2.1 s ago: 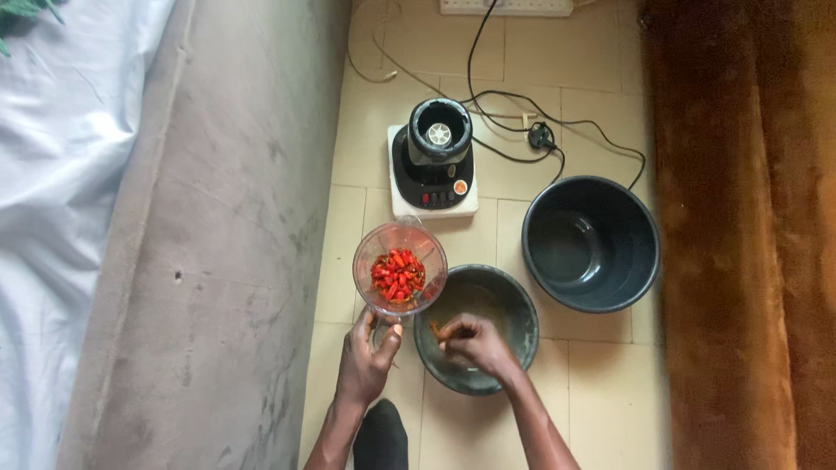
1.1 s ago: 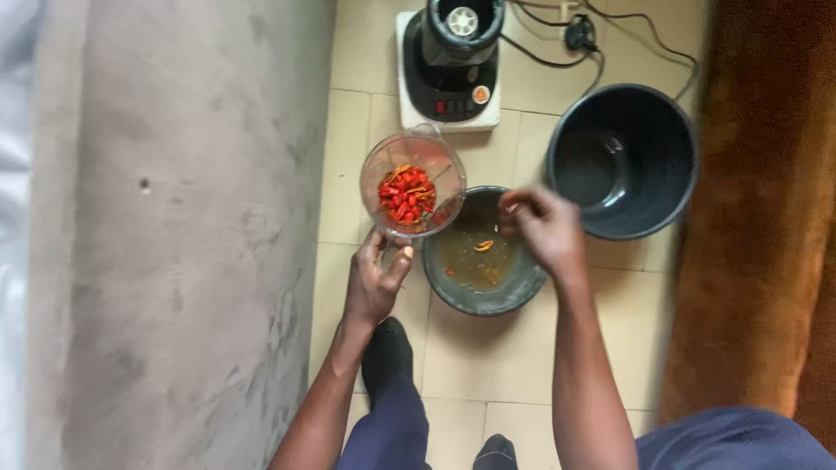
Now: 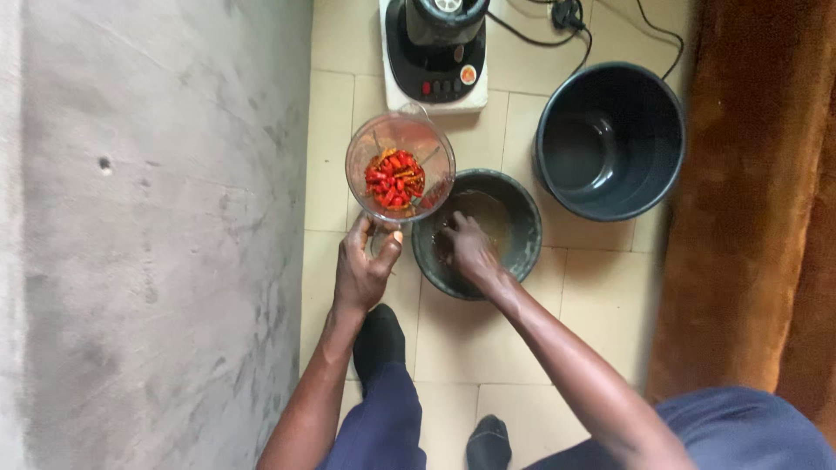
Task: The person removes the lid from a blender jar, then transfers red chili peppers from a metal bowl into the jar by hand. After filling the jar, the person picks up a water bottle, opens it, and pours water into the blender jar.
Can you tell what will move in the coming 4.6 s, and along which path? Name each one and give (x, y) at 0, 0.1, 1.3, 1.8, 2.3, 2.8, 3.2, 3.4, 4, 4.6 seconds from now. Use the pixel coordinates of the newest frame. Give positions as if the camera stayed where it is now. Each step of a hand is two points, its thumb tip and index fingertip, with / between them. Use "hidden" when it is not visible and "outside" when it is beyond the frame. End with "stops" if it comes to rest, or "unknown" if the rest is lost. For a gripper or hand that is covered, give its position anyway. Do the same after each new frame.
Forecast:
right hand: (451, 252)/(443, 233) (439, 245)/(441, 244) (501, 236)/(502, 228) (482, 275)/(479, 276) (494, 289)/(477, 286) (494, 216)/(481, 211) (434, 190)/(430, 174) (461, 148)/(452, 128) (491, 174)/(468, 134) (444, 242)/(440, 226)

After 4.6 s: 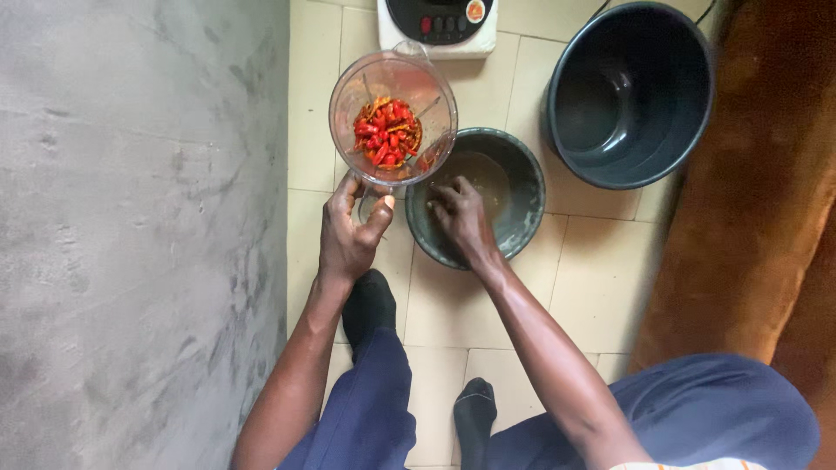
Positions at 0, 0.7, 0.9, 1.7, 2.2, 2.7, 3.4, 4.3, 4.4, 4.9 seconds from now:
clear blender jar: (392, 119) (395, 101) (391, 109) (434, 4) outside outside outside outside outside outside
large black plastic basin: (628, 95) (628, 95) (628, 95) (628, 95) (628, 95) (628, 95) (628, 95) (593, 62) (603, 52) outside
left hand: (390, 201)/(385, 187) (389, 195)/(385, 186) (385, 192)/(380, 180) (401, 167)/(388, 153) outside outside outside/(322, 16) (377, 39)/(367, 52) (386, 26)/(370, 38) outside
right hand: (437, 204)/(434, 187) (475, 176)/(475, 164) (498, 129)/(501, 118) outside outside outside (564, 180)/(555, 175) (642, 126)/(636, 133) (657, 120)/(654, 121) outside

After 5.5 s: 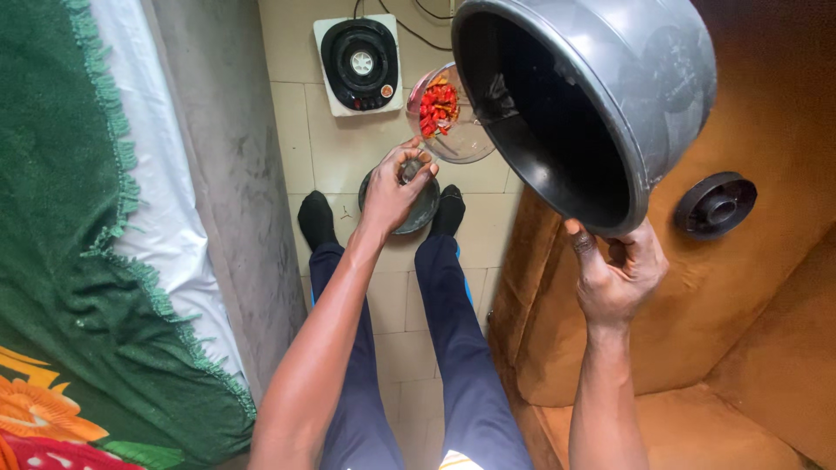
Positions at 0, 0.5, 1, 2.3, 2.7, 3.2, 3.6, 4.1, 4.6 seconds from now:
clear blender jar: (447, 115) (452, 110) (431, 111) (418, 142) (396, 151) (403, 175) (407, 162) (396, 119) (385, 90)
large black plastic basin: (581, 107) (608, 109) (589, 94) (487, 154) stops
left hand: (433, 169)/(421, 160) (428, 168)/(419, 159) (415, 166)/(405, 157) (396, 181)/(387, 176) (354, 176)/(348, 165) (362, 200)/(353, 172) (364, 170)/(365, 159) (356, 134)/(345, 111) (353, 115)/(345, 99)
right hand: (571, 225)/(593, 224) (563, 225)/(595, 212) (568, 193)/(574, 194) (479, 146)/(485, 124) (423, 119)/(411, 91) (442, 162)/(430, 127) (445, 158)/(440, 130) (433, 123)/(433, 85) (416, 83)/(412, 48)

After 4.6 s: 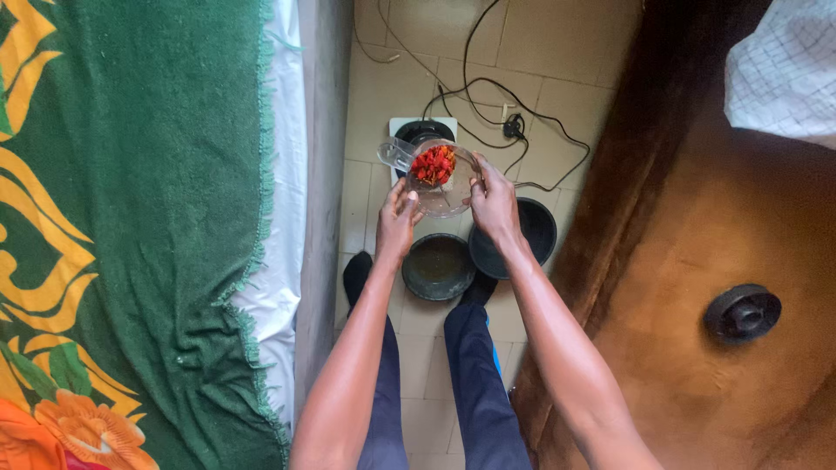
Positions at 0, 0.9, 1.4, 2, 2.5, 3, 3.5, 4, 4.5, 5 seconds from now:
clear blender jar: (441, 176) (427, 188) stops
left hand: (412, 194)/(405, 179) (420, 338)/(416, 286) outside outside outside outside outside outside outside outside
right hand: (475, 179)/(475, 152) (575, 315)/(547, 280) outside outside outside outside unknown

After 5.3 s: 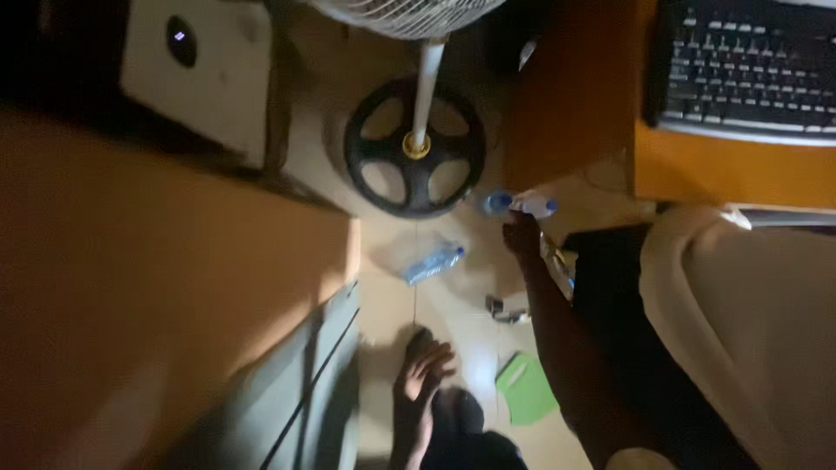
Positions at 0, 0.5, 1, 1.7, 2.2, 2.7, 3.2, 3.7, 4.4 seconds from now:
plastic water bottle: (495, 204) (507, 230) (425, 330) outside hidden hidden hidden hidden hidden
blue bottle cap: (502, 200) (478, 272) (455, 340) outside hidden hidden hidden hidden hidden
left hand: (438, 364)/(431, 334) (431, 371)/(430, 348) (422, 366)/(414, 335) outside outside unknown
right hand: (499, 216)/(504, 194) (511, 237)/(515, 225) (460, 322)/(471, 310) outside outside unknown

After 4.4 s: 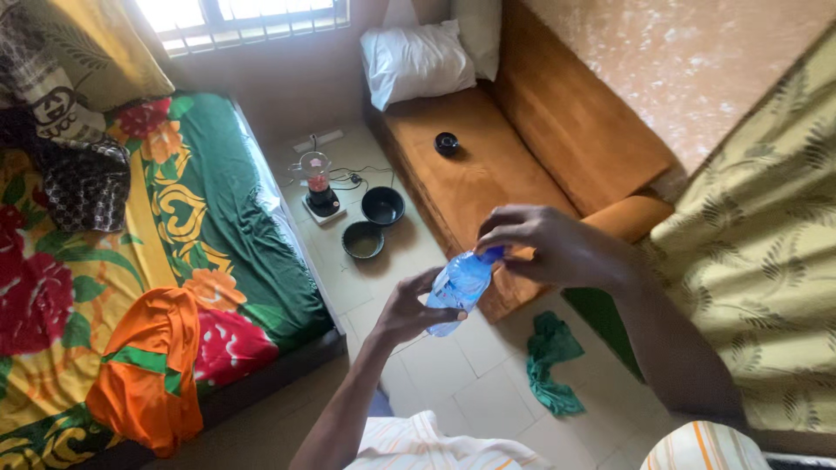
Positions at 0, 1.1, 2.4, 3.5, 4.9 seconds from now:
plastic water bottle: (458, 290) (376, 161) (338, 194) (337, 196) (338, 203)
blue bottle cap: (492, 252) (466, 126) (403, 174) (403, 174) (384, 160)
left hand: (463, 317)/(459, 271) (388, 164)/(367, 157) (348, 196)/(335, 197) (348, 199)/(333, 199) (349, 206)/(334, 207)
right hand: (499, 265)/(479, 248) (468, 131)/(466, 123) (404, 176)/(401, 173) (404, 176)/(401, 173) (384, 164)/(381, 160)

